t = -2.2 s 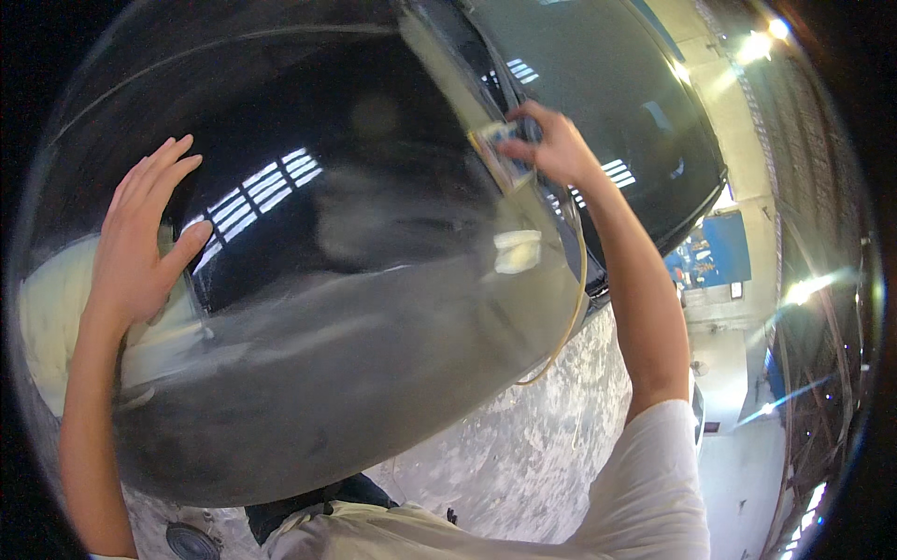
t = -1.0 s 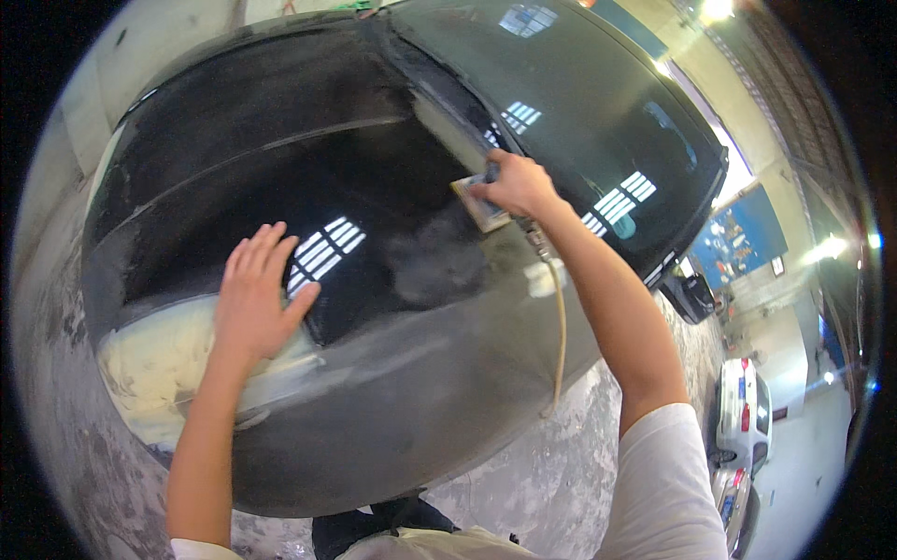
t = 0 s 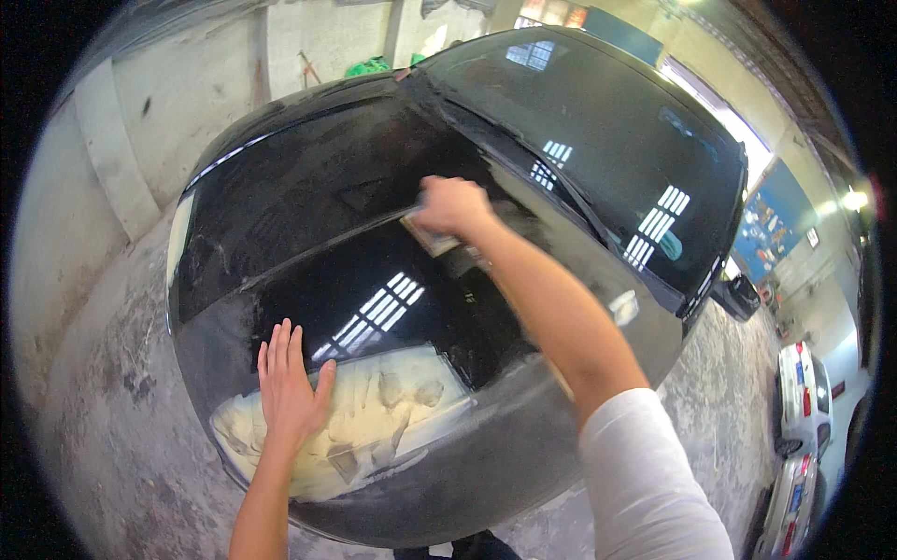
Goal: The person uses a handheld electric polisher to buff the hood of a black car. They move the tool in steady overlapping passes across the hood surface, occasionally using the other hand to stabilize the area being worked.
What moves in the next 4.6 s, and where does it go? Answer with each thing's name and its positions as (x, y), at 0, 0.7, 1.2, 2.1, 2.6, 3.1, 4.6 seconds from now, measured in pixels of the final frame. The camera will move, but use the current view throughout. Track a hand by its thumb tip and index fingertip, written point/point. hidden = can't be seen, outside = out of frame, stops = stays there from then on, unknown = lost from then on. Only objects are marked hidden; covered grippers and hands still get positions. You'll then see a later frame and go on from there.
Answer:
blue pneumatic palm sander with air hose: (435, 228) (473, 258) (307, 314) (238, 328) (202, 315) (153, 299) (87, 187)
left hand: (325, 366)/(292, 330) (315, 356)/(283, 328) (300, 402)/(272, 364) (210, 357)/(219, 318) (203, 271)/(217, 235) (199, 245)/(217, 217) (149, 228)/(153, 229)
right hand: (420, 221)/(433, 200) (454, 249)/(473, 227) (288, 304)/(316, 276) (234, 338)/(250, 324) (199, 316)/(210, 312) (151, 294)/(153, 307) (90, 185)/(82, 190)

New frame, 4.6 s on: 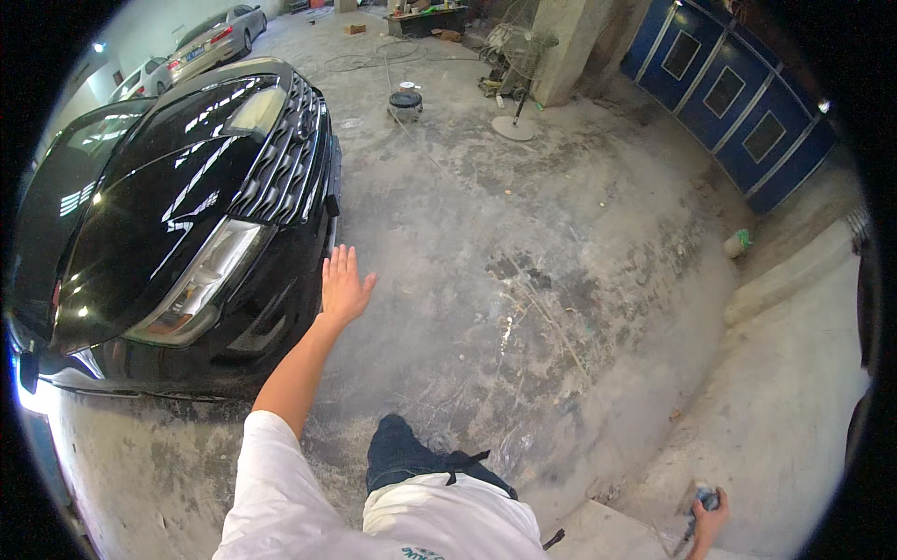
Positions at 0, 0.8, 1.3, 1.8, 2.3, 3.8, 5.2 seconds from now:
blue pneumatic palm sander with air hose: (705, 500) (347, 315) (125, 274) (77, 272) (75, 272) (88, 280) (54, 299)
left hand: (370, 277)/(346, 248) (215, 347)/(190, 319) (122, 341)/(108, 332) (74, 295)/(75, 293) (72, 293)/(71, 296) (76, 293)/(70, 285) (49, 309)/(59, 287)
right hand: (696, 506)/(716, 487) (339, 337)/(367, 276) (120, 284)/(129, 247) (72, 271)/(81, 262) (69, 269)/(80, 260) (82, 286)/(92, 263) (52, 307)/(55, 282)

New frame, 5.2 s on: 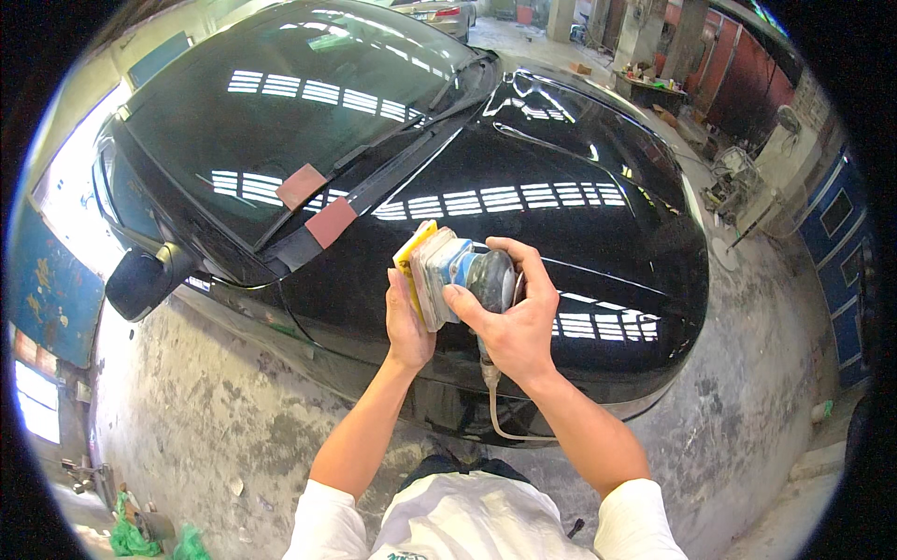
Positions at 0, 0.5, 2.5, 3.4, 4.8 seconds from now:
blue pneumatic palm sander with air hose: (465, 277) (476, 293) (379, 278) (328, 272) (346, 310)
yellow-backed sanding pad: (412, 260) (429, 273) (331, 286) (293, 280) (292, 304)
left hand: (383, 272)/(430, 240) (401, 282)/(449, 254) (318, 263)/(319, 263) (306, 267)/(310, 256) (314, 282)/(318, 267)
right hand: (447, 292)/(485, 243) (461, 311)/(496, 258) (373, 293)/(371, 254) (330, 288)/(337, 256) (341, 318)/(354, 287)

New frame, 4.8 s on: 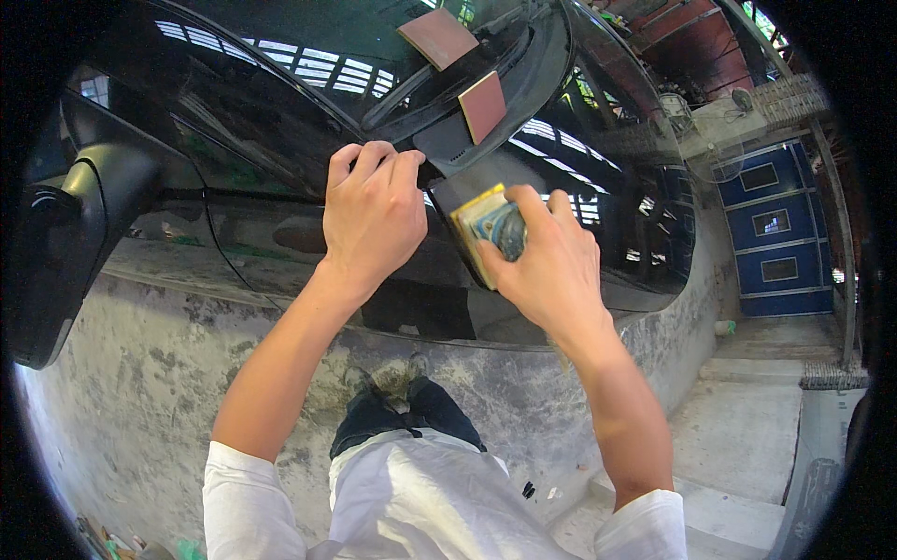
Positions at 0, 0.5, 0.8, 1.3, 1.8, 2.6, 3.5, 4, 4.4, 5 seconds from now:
blue pneumatic palm sander with air hose: (498, 231) (475, 193) (546, 232) (516, 232) (487, 220) (575, 243) (521, 224) (603, 263) (659, 280) (568, 258)
yellow-backed sanding pad: (472, 232) (453, 197) (522, 236) (493, 233) (465, 220) (552, 247) (508, 216) (593, 259) (647, 281) (559, 259)
left hand: (405, 184)/(418, 161) (402, 180)/(415, 158) (427, 184)/(417, 169) (427, 179)/(411, 180) (423, 172)/(407, 174) (444, 193)/(405, 186) (405, 181)/(371, 181) (354, 156)/(314, 137) (340, 154)/(303, 160) (354, 154)/(315, 164)
right hand: (488, 242)/(510, 199) (472, 214)/(495, 170) (527, 233)/(556, 198) (508, 243)/(536, 205) (482, 238)/(513, 205) (559, 242)/(590, 218) (519, 243)/(549, 215) (597, 276)/(617, 253) (651, 277)/(666, 260) (578, 275)/(582, 242)

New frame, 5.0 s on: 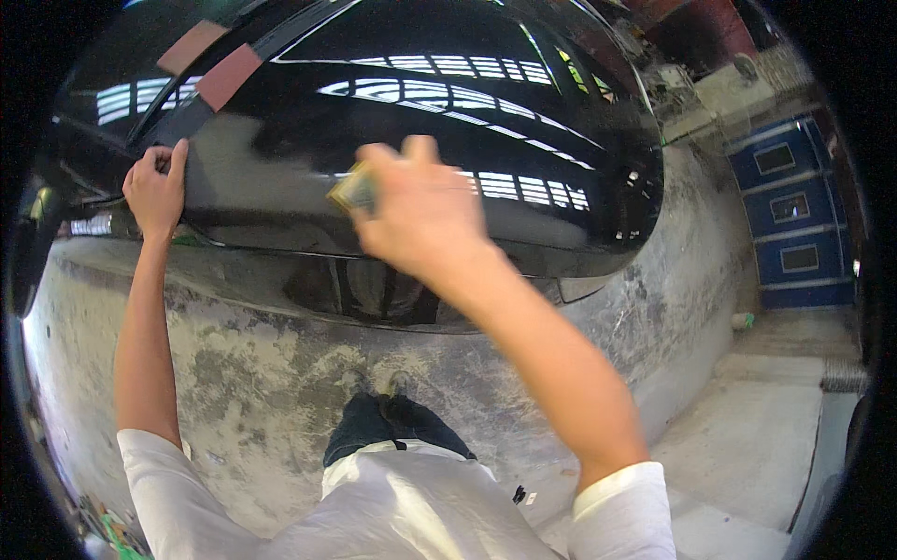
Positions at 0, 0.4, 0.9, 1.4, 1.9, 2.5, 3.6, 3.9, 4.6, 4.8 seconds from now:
blue pneumatic palm sander with air hose: (360, 190) (500, 186) (282, 134) (407, 141) (382, 117) (304, 108) (453, 131) (368, 114) (463, 128) (524, 146)
yellow-backed sanding pad: (343, 193) (479, 196) (273, 153) (388, 156) (365, 135) (291, 128) (431, 143) (347, 129) (442, 140) (503, 155)
left hand: (182, 143)/(168, 157) (201, 141)/(190, 151) (202, 139)/(197, 146) (213, 136)/(202, 148) (210, 139)/(205, 149) (211, 140)/(208, 148) (202, 145)/(196, 155) (203, 144)/(196, 152) (252, 124)/(207, 116) (237, 127)/(195, 118)
right hand: (381, 211)/(384, 169) (484, 197)/(501, 158) (281, 148)/(283, 99) (407, 158)/(400, 114) (378, 132)/(375, 89) (295, 121)/(290, 83) (446, 149)/(441, 104) (374, 133)/(367, 90) (463, 145)/(453, 102) (529, 163)/(517, 121)

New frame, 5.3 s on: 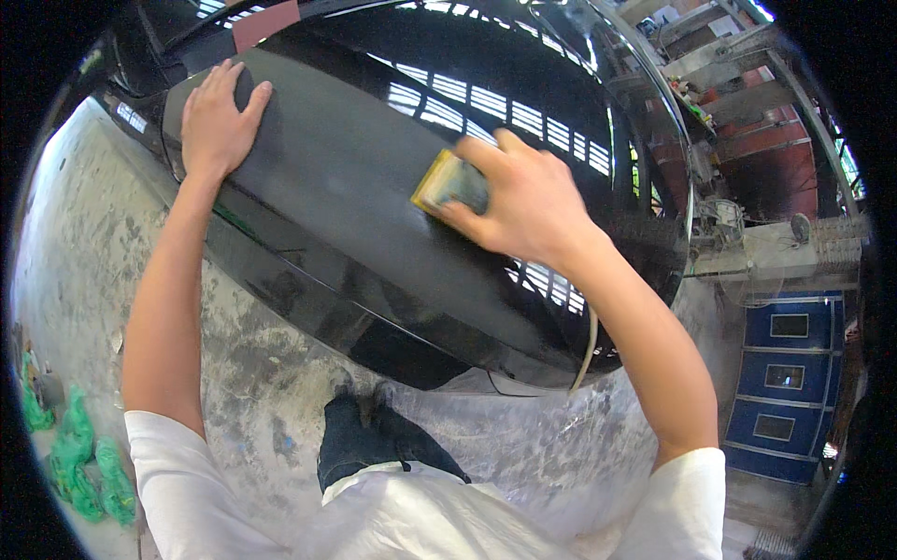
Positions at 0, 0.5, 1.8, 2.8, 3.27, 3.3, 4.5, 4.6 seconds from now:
blue pneumatic palm sander with air hose: (457, 189) (472, 204) (529, 264) (454, 253) (517, 301) (536, 313) (563, 320) (492, 281)
yellow-backed sanding pad: (433, 190) (447, 207) (504, 264) (432, 245) (497, 290) (516, 302) (543, 313) (480, 269)
left hand: (260, 85)/(233, 61) (273, 92)/(248, 69) (275, 95)/(250, 71) (271, 90)/(246, 66) (266, 86)/(244, 62) (266, 86)/(244, 63) (414, 188)/(407, 138) (405, 181)/(401, 135)
right hand: (453, 207)/(467, 157) (472, 225)/(478, 166) (522, 285)/(533, 230) (452, 283)/(466, 233) (508, 327)/(537, 273) (527, 334)/(557, 285) (547, 326)/(585, 306) (482, 307)/(517, 279)

